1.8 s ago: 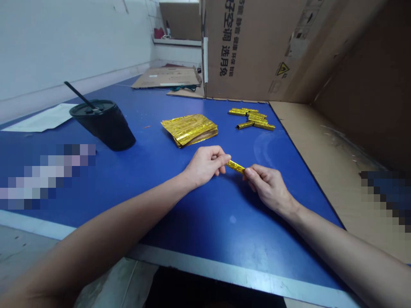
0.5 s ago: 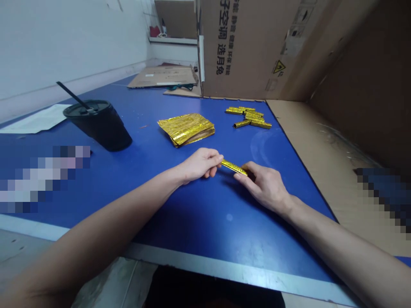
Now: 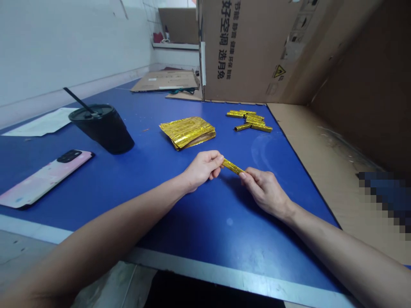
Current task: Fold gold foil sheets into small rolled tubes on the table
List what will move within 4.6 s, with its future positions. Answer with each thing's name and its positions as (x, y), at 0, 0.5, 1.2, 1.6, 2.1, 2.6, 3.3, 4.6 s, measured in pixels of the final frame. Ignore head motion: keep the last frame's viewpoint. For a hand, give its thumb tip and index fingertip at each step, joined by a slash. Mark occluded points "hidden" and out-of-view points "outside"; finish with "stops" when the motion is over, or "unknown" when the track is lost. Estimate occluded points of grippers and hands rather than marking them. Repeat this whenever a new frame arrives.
folded gold foil sheet: (231, 166) (231, 169) (229, 171) (232, 172) (238, 173) (238, 172) (242, 172) (238, 179)
left hand: (227, 156)/(221, 168) (235, 162)/(223, 178) (233, 161)/(221, 176) (229, 155)/(222, 176) (230, 171)/(230, 178) (230, 166)/(226, 177) (236, 176)/(233, 183) (236, 179)/(235, 191)
right hand: (241, 174)/(246, 188) (239, 175)/(244, 194) (234, 178)/(240, 198) (238, 179)/(245, 188) (237, 177)/(247, 190) (240, 174)/(243, 188) (253, 160)/(254, 180) (243, 169)/(247, 185)

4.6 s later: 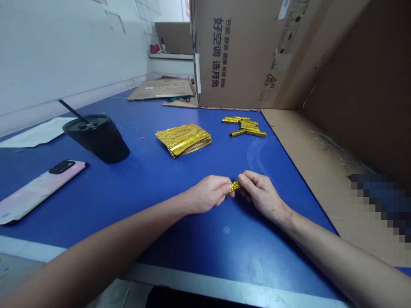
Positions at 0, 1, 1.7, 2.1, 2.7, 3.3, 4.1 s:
folded gold foil sheet: (234, 186) (235, 180) (231, 181) (229, 173) (232, 183) (229, 176) (230, 178)
left hand: (233, 186)/(232, 198) (227, 180)/(225, 190) (227, 178)/(224, 187) (222, 171)/(223, 174) (228, 185)/(230, 179) (223, 172)/(224, 180) (224, 182)/(228, 173)
right hand: (239, 175)/(243, 192) (248, 167)/(248, 184) (236, 181)/(238, 192) (240, 172)/(240, 181) (240, 171)/(242, 182) (242, 171)/(245, 172) (241, 171)/(243, 176)

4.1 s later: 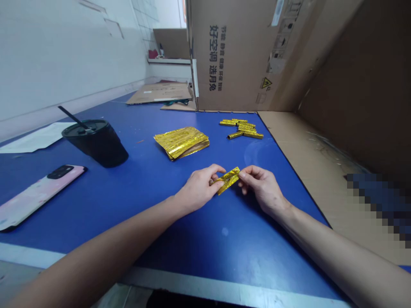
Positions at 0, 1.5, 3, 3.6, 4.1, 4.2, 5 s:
folded gold foil sheet: (228, 180) (225, 170) (225, 166) (230, 172) (228, 182) (229, 182) (228, 187)
left hand: (222, 184)/(226, 175) (215, 171)/(214, 167) (215, 168)/(213, 170) (220, 164)/(216, 168) (227, 180)/(229, 178) (227, 180)/(229, 179) (225, 181)/(232, 180)
right hand: (239, 173)/(241, 178) (238, 175)/(239, 174) (242, 171)/(244, 170) (244, 170)/(243, 175) (240, 172)/(240, 179) (239, 172)/(239, 179) (236, 178)/(238, 183)

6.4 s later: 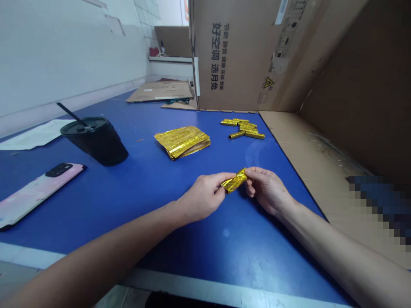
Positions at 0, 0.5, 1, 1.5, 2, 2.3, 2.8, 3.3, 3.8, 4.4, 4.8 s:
left hand: (223, 189)/(240, 178) (225, 191)/(241, 179) (234, 195)/(242, 180) (231, 189)/(237, 177) (226, 186)/(237, 178) (226, 186)/(236, 175) (227, 185)/(237, 176) (231, 187)/(239, 177) (227, 184)/(236, 176) (230, 187)/(239, 179) (232, 188)/(241, 180)
right hand: (244, 171)/(247, 176) (242, 172)/(245, 177) (244, 171)/(246, 177) (241, 175)/(244, 180) (242, 173)/(246, 183) (239, 176)/(242, 185) (238, 178)/(239, 184) (234, 184)/(238, 188) (235, 181)/(239, 192) (234, 187)/(239, 191) (236, 186)/(240, 191)

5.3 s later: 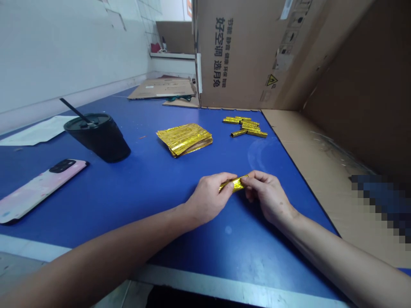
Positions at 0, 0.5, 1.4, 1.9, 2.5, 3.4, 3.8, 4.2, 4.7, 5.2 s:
folded gold foil sheet: (234, 184) (234, 184) (233, 182) (233, 181) (235, 180) (238, 175) (237, 175) (235, 178) stops
left hand: (232, 185)/(239, 179) (231, 182)/(239, 180) (232, 180)/(238, 175) (232, 178)/(236, 178) (234, 174)/(233, 173) (229, 172)/(222, 166) (227, 171)/(226, 170) (227, 172)/(225, 173) (227, 173)/(227, 168) (231, 172)/(228, 169)
right hand: (242, 179)/(246, 186) (242, 178)/(244, 186) (245, 176)/(241, 181) (241, 180)/(242, 172) (244, 176)/(245, 177) (244, 178)/(241, 171) (244, 180)/(239, 174) (240, 186)/(233, 178) (239, 187)/(230, 180) (241, 181)/(236, 173)

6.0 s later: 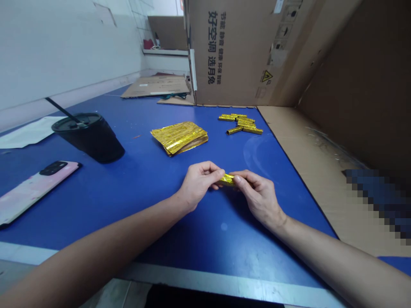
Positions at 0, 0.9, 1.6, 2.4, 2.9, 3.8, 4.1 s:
right hand: (235, 178)/(228, 179) (238, 177)/(233, 170) (231, 184)/(224, 178) (235, 180)/(225, 175) (233, 181)/(224, 180) (233, 181)/(227, 185) (233, 180)/(228, 183)

